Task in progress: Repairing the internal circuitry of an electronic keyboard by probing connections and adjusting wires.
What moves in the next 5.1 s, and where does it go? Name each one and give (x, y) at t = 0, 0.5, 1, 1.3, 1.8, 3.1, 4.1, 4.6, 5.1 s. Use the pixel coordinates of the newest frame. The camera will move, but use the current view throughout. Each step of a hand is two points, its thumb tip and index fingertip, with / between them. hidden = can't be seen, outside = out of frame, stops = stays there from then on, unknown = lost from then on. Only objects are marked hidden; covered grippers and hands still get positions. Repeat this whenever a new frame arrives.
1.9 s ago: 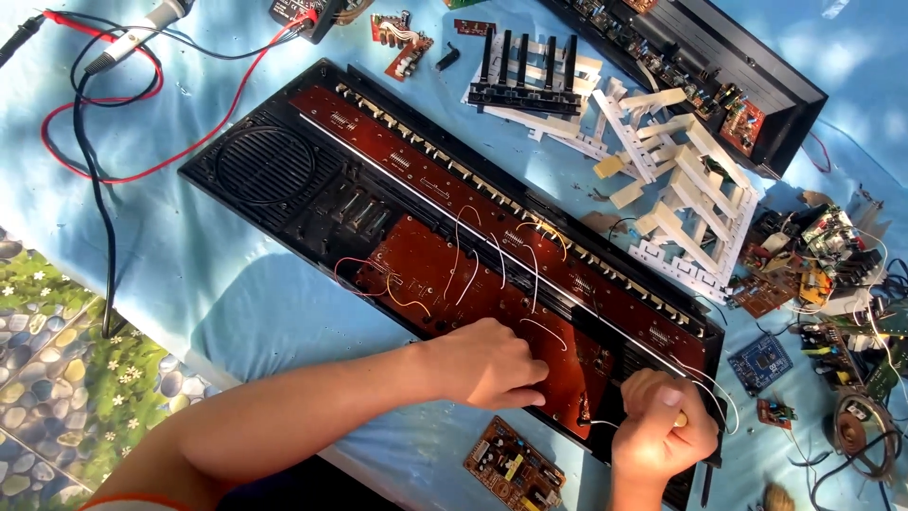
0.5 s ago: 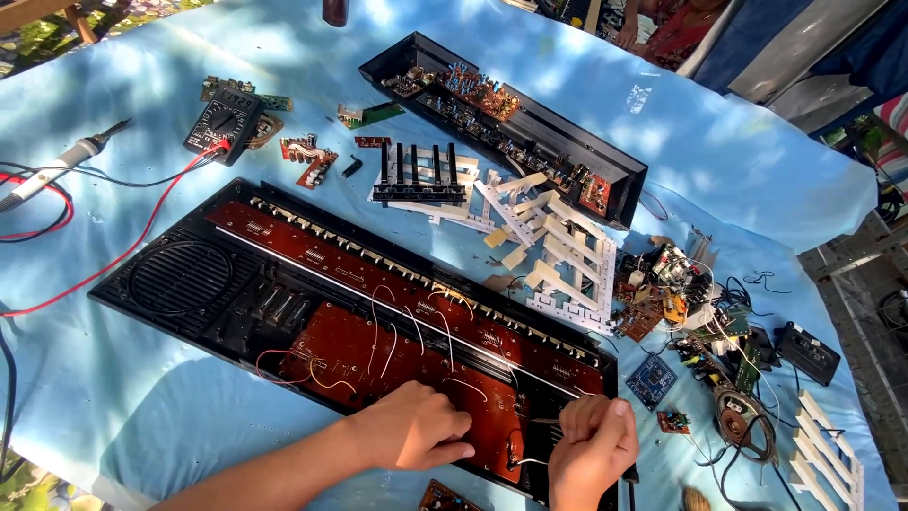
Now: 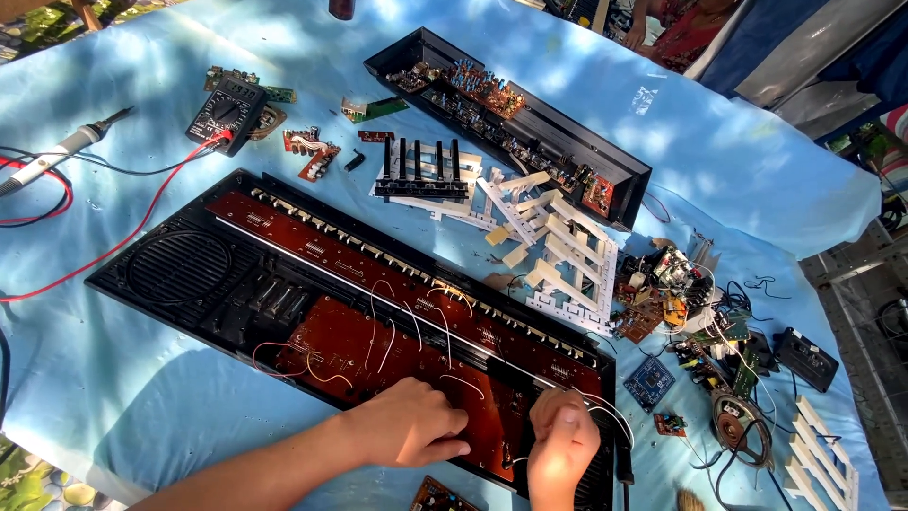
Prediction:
clear-handled tester screwdriver: (554, 420) (552, 419) (550, 417) (566, 420) (553, 417) (545, 408) (586, 429) (566, 426) (545, 424)
left hand: (466, 447)/(428, 438) (466, 442)/(434, 439) (464, 439)/(437, 439) (464, 439)/(438, 441) (462, 439)/(437, 439) (464, 438)/(436, 439) (471, 450)/(437, 437) (482, 433)/(458, 424) (484, 435)/(483, 418)
right hand: (571, 405)/(547, 430) (588, 413)/(546, 438) (634, 418)/(583, 435) (664, 433)/(614, 448) (642, 419)/(594, 433) (621, 385)/(580, 403) (659, 442)/(630, 438) unknown

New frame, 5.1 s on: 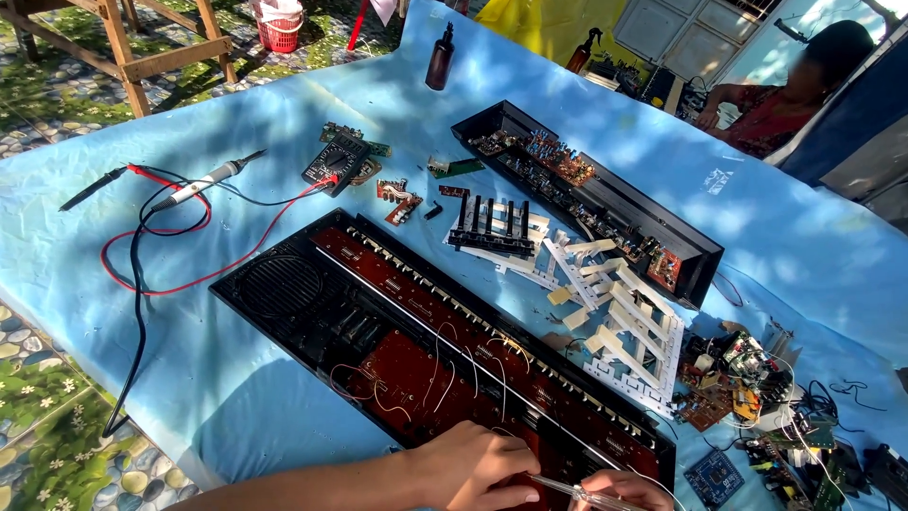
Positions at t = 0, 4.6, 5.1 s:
clear-handled tester screwdriver: (593, 498) (603, 484) (598, 478)
left hand: (534, 493)/(532, 476) (532, 471)/(531, 468) (527, 477)/(522, 473)
right hand: (593, 497)/(603, 480) (563, 475)/(549, 463) (562, 471)/(543, 456)

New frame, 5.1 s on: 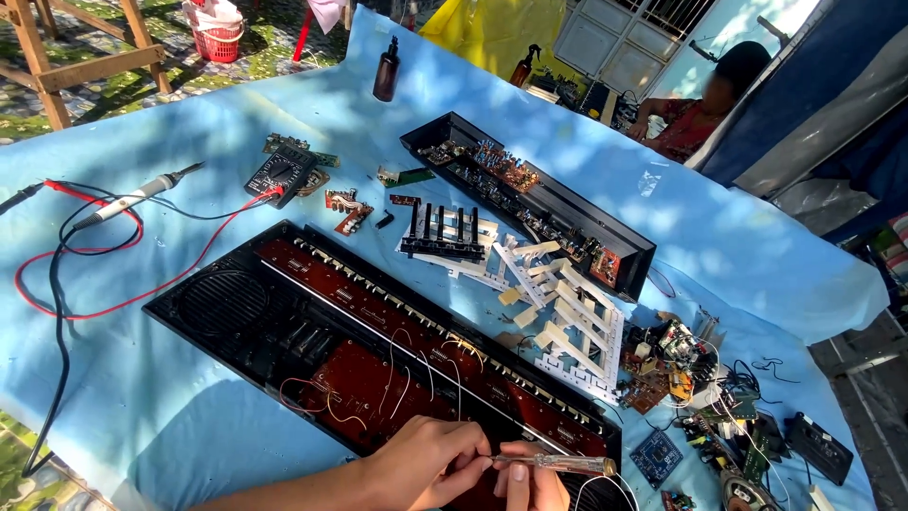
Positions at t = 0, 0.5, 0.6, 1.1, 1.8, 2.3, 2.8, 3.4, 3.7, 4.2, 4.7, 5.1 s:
clear-handled tester screwdriver: (553, 461) (558, 466) (558, 467) (558, 463) (539, 443) (533, 442) (519, 438) (531, 440) (527, 440) (515, 442) stops
left hand: (486, 466)/(481, 463) (483, 457)/(485, 457) (485, 457)/(487, 459) (482, 462)/(481, 462) (486, 450)/(450, 473) (488, 464)/(446, 487) stops
right hand: (520, 459)/(502, 447) (517, 458)/(503, 452) (515, 458)/(503, 455) (549, 463)/(554, 432) (531, 447)/(554, 425) (527, 445)/(537, 424) (505, 444)/(505, 449) (523, 443)/(524, 439) (520, 446)/(520, 427) (509, 451)/(506, 451) stops

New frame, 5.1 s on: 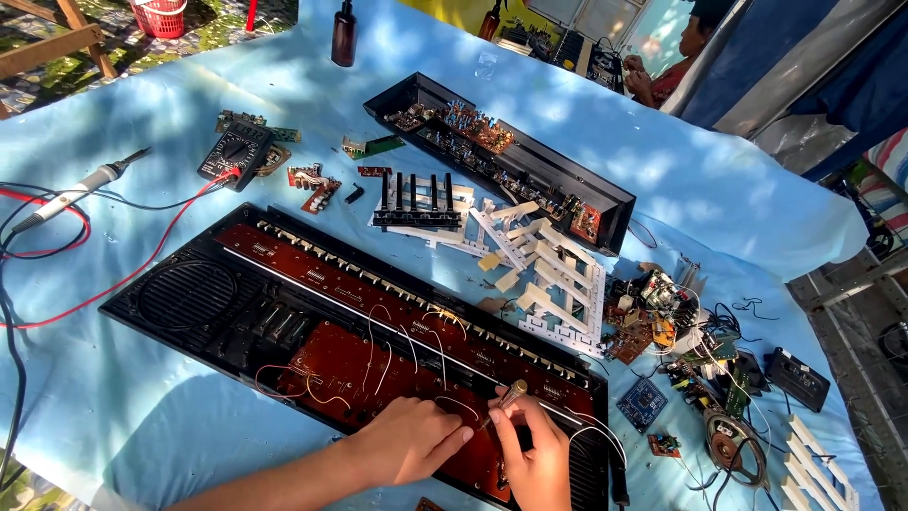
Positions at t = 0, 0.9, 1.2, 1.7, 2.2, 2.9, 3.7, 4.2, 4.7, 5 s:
clear-handled tester screwdriver: (505, 400) (498, 408) (503, 405) (502, 404) (501, 404) (501, 404) (510, 409) (507, 379) (510, 384) (513, 389)
left hand: (469, 432)/(435, 452) (470, 432)/(434, 452) (469, 432)/(434, 452) (469, 431)/(435, 449) (465, 432)/(431, 451) (470, 431)/(433, 451) outside/(606, 375) unknown
right hand: (499, 412)/(496, 411) (489, 413)/(495, 423) (488, 410)/(493, 422) (489, 408)/(492, 418) (491, 411)/(495, 417) (491, 411)/(497, 420) (497, 405)/(497, 397) (503, 442)/(515, 449) (501, 474)/(509, 479) (498, 406)/(504, 413)

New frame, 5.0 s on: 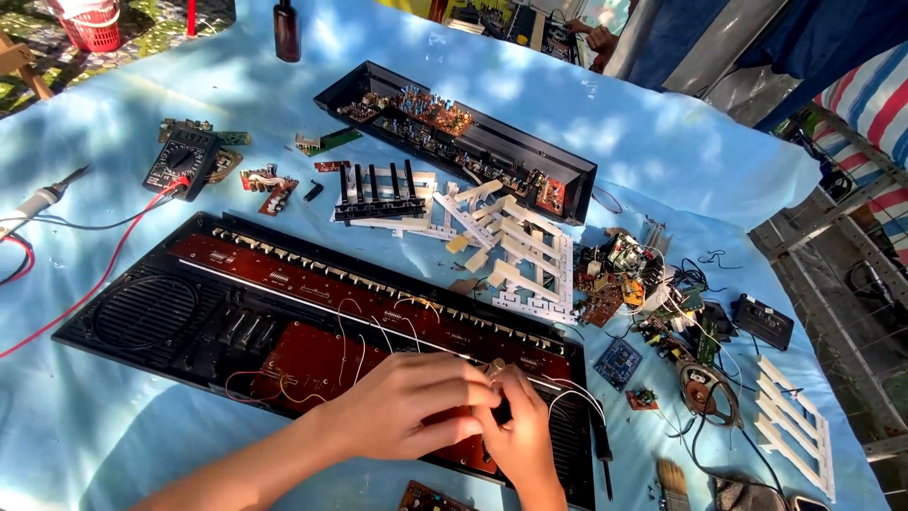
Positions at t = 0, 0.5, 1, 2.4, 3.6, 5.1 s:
clear-handled tester screwdriver: (492, 370) (494, 381) (492, 381) (489, 382) (475, 380) (496, 385)
left hand: (479, 420)/(494, 403) (469, 436)/(446, 442) (461, 420)/(433, 432) (454, 417)/(457, 407) (441, 412)/(448, 396) (446, 411)/(449, 400)
right hand: (480, 389)/(487, 395) (483, 388)/(495, 400) (483, 389)/(495, 393) (480, 392)/(489, 391) (480, 391)/(484, 370) (503, 391)/(532, 357)

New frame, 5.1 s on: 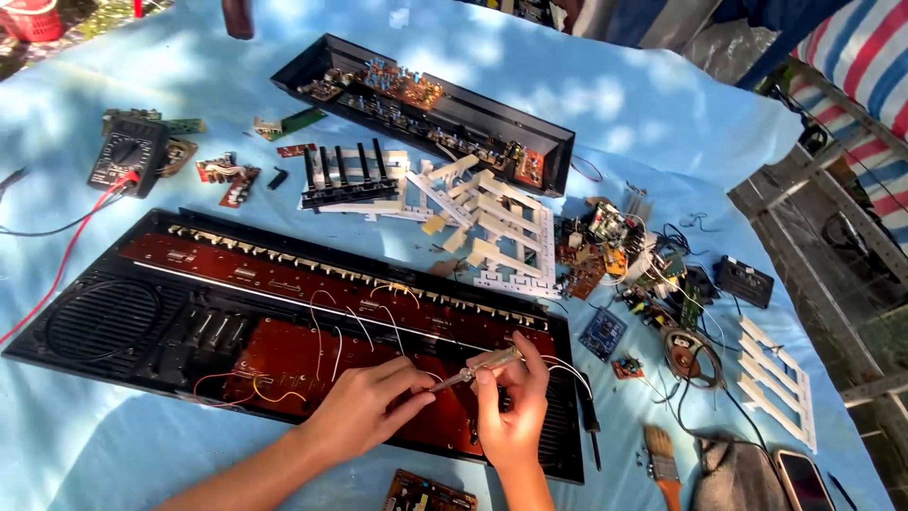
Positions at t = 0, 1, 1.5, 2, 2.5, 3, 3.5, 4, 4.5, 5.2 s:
clear-handled tester screwdriver: (478, 368) (527, 350) (492, 355) (486, 353) (476, 356) (473, 346) (469, 367) (443, 346) (438, 347) (429, 336)
left hand: (429, 397)/(432, 386) (427, 388)/(393, 414) (412, 388)/(382, 419) (407, 379)/(382, 415) (426, 392)/(389, 423) (440, 440)/(408, 440) (442, 476)/(410, 459) (447, 472)/(406, 468) stops
right hand: (484, 373)/(513, 337) (535, 351)/(562, 324) (503, 352)/(519, 323) (481, 346)/(502, 322) (470, 348)/(485, 324) (464, 357)/(473, 330) (463, 375)/(472, 354) (443, 350)/(443, 346) (440, 355)/(439, 338) (435, 344)/(426, 345)

